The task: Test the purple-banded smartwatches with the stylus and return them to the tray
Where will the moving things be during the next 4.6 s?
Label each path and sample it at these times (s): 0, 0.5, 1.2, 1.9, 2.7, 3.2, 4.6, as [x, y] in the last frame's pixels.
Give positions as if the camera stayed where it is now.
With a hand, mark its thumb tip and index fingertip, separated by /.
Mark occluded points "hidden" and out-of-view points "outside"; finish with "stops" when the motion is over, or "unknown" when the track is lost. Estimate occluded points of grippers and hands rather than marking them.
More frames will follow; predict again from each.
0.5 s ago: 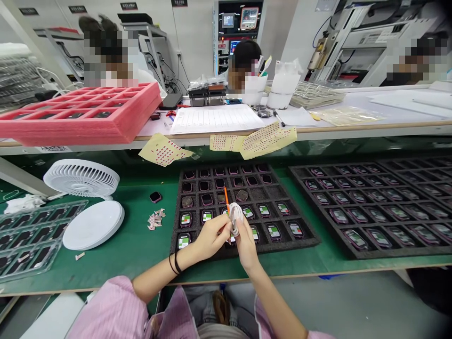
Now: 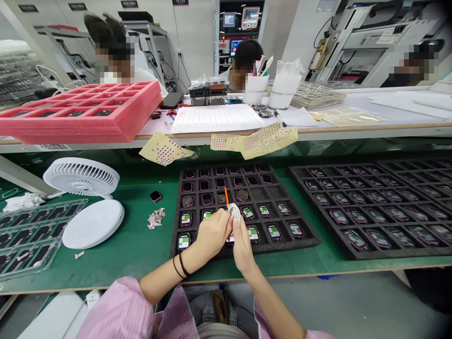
right hand: [235, 220]/[227, 207] [239, 219]/[234, 205] [237, 217]/[235, 203] [237, 221]/[238, 208] [231, 223]/[227, 220] [230, 226]/[223, 225] [235, 225]/[225, 215]

